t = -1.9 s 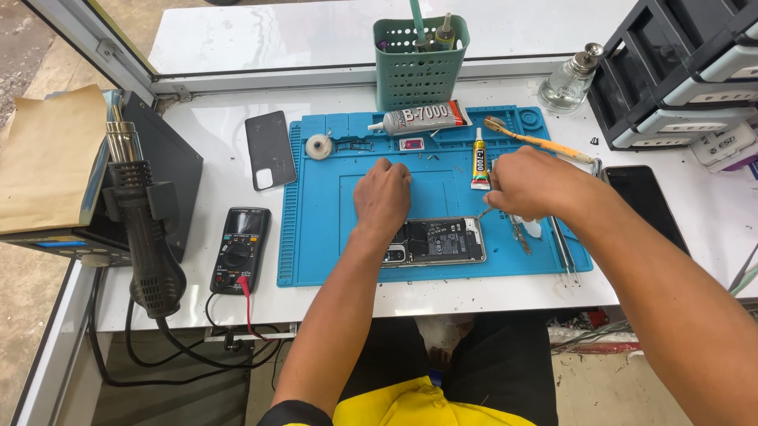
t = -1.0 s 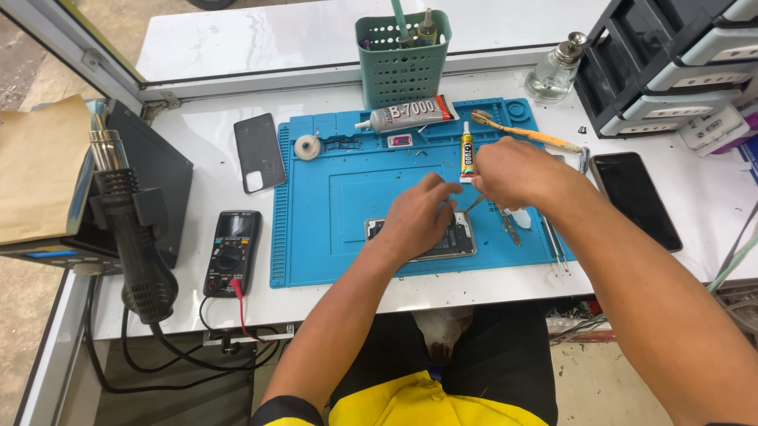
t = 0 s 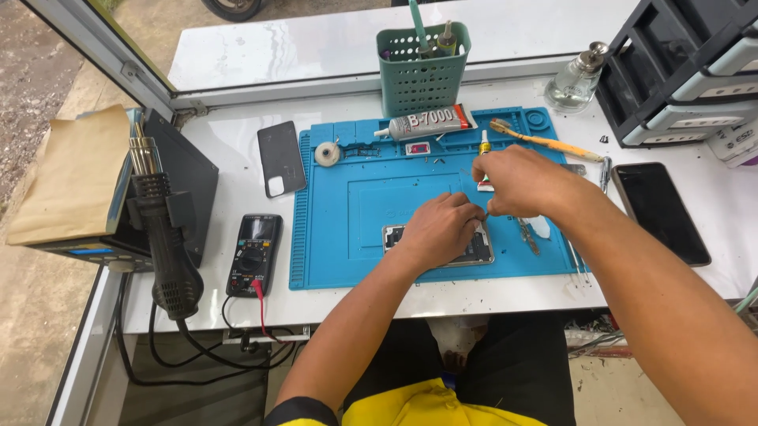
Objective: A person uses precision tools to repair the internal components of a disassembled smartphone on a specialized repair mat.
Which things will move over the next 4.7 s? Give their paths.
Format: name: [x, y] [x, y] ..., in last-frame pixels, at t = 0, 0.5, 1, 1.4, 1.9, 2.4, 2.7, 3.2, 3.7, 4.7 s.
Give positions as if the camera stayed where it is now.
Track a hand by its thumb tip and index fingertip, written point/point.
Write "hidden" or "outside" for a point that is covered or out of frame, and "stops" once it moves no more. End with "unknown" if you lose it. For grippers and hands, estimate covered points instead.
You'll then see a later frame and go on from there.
left hand: [476, 218]/[478, 216] [476, 219]/[478, 218] [477, 221]/[480, 217] [478, 222]/[479, 218] [478, 221]/[480, 217] [481, 223]/[482, 218] [479, 221]/[482, 218] [478, 221]/[482, 217] [478, 222]/[479, 220] [460, 195]/[468, 199]
right hand: [493, 205]/[484, 181] [492, 188]/[506, 198] [492, 204]/[484, 191] [490, 199]/[494, 200] [492, 186]/[510, 202] [500, 197]/[501, 200] [506, 202]/[502, 197] [510, 205]/[498, 192] [510, 206]/[498, 194] [508, 211]/[494, 204]

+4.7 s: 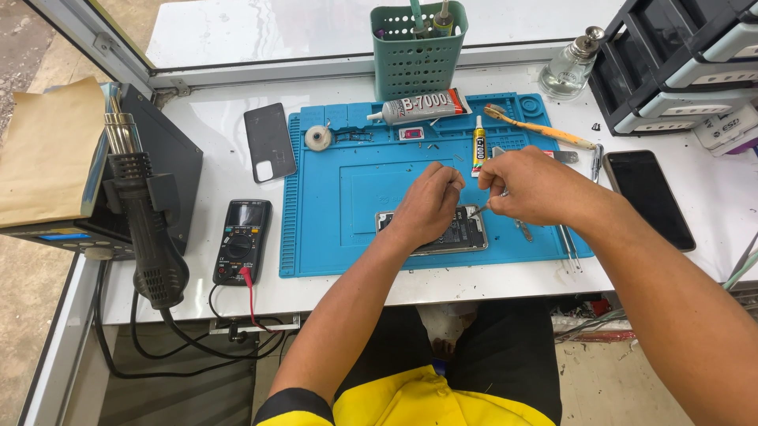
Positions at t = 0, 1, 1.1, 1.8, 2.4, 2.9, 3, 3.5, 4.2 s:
silver precision screwdriver with red cap: [488, 206] [485, 207] [484, 209] [471, 212] stops
left hand: [453, 181]/[461, 185] [444, 175]/[451, 174] [435, 170]/[441, 167] [400, 168]/[405, 168] [452, 189]/[460, 186] [459, 203]/[465, 206] [461, 203]/[465, 207] [458, 205]/[464, 209] [463, 208]/[466, 211]
right hand: [501, 197]/[487, 190] [501, 199]/[486, 189] [498, 200]/[484, 190] [483, 207]/[483, 197] [491, 190]/[492, 193] [476, 205]/[476, 202] [477, 206]/[476, 200] [481, 197]/[493, 200] [482, 191]/[485, 190]

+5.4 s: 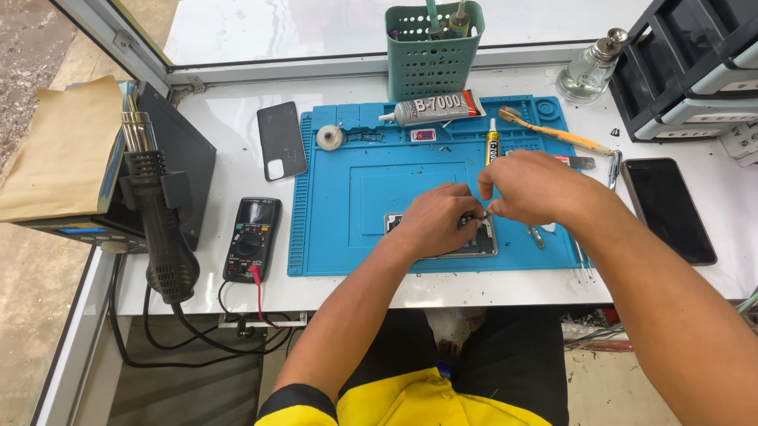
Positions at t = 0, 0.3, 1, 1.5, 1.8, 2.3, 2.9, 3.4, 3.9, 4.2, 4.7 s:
silver precision screwdriver with red cap: [487, 214] [486, 216] [491, 213] [493, 215] [487, 216] [488, 217] [491, 213] [497, 214] [513, 207] [517, 211] [522, 217]
right hand: [494, 202]/[492, 197] [496, 202]/[494, 193] [495, 193]/[498, 196] [501, 199]/[507, 201] [493, 201]/[496, 193] [495, 205]/[492, 197] [502, 213]/[488, 201] [509, 215]/[491, 203] [515, 212]/[504, 200] [511, 217]/[503, 204] [521, 220]/[512, 212]

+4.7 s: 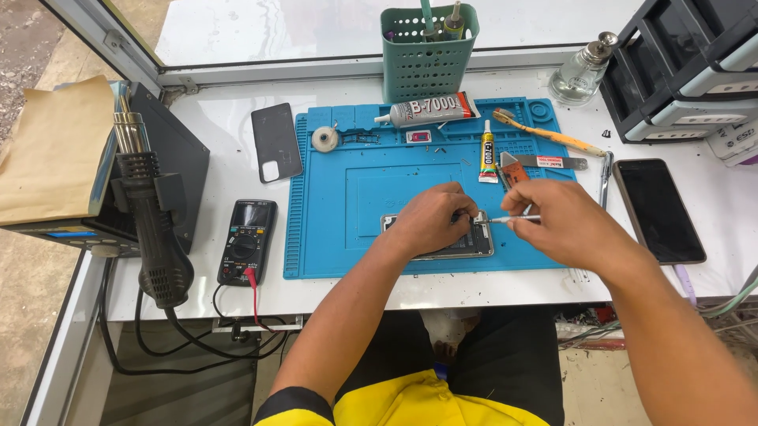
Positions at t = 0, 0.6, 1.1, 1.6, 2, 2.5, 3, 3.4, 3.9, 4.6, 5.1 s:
silver precision screwdriver with red cap: [519, 218] [502, 246] [502, 244] [503, 243] [504, 244] [532, 239] [528, 239] [530, 239] [531, 241] [537, 237] [563, 228]
opened smartphone with exposed battery: [437, 237] [437, 237] [437, 237] [437, 237] [437, 237] [437, 237] [437, 237] [437, 237] [437, 237] [443, 236] [475, 233]
left hand: [464, 215]/[472, 215] [462, 209]/[469, 208] [462, 212]/[469, 209] [467, 219]/[472, 214] [470, 220]/[473, 216] [434, 170]/[445, 170] [405, 174]/[407, 169] [404, 173]/[406, 168] [403, 177]/[396, 162] [401, 265]/[399, 214] [439, 262]/[431, 210]
right hand: [518, 220]/[509, 212] [512, 256]/[499, 262] [512, 256]/[500, 266] [514, 255]/[502, 265] [514, 254]/[503, 263] [533, 248]/[530, 248] [530, 249]/[527, 248] [534, 251]/[530, 249] [540, 244]/[541, 242] [541, 247]/[554, 252] [578, 239]/[577, 228]

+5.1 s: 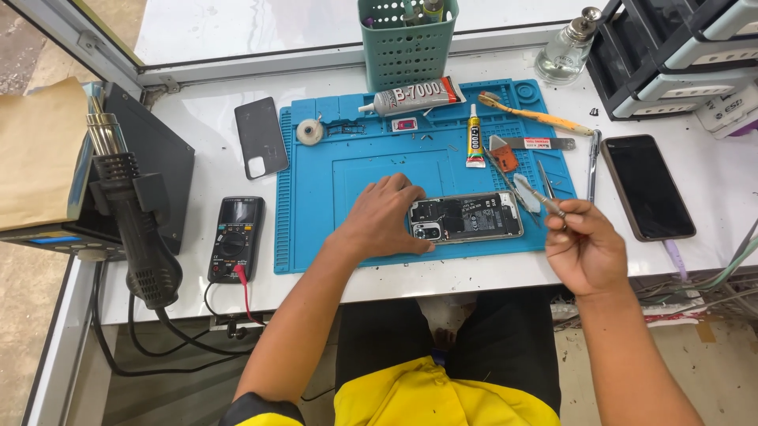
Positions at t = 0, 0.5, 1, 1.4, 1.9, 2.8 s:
silver precision screwdriver with red cap: [553, 208] [586, 191] [506, 223] [509, 206] [555, 186] [518, 219]
opened smartphone with exposed battery: [465, 218] [465, 216] [460, 214] [466, 217] [470, 195] [464, 179]
left hand: [430, 249]/[421, 198] [453, 248]/[448, 194] [444, 226]/[445, 188] [451, 249]/[449, 191] [452, 204]/[444, 193] [443, 183]/[441, 182]
right hand: [569, 219]/[567, 207] [602, 211]/[588, 183] [501, 223]/[494, 226] [502, 210]/[498, 212] [557, 183]/[550, 183] [526, 226]/[512, 217]

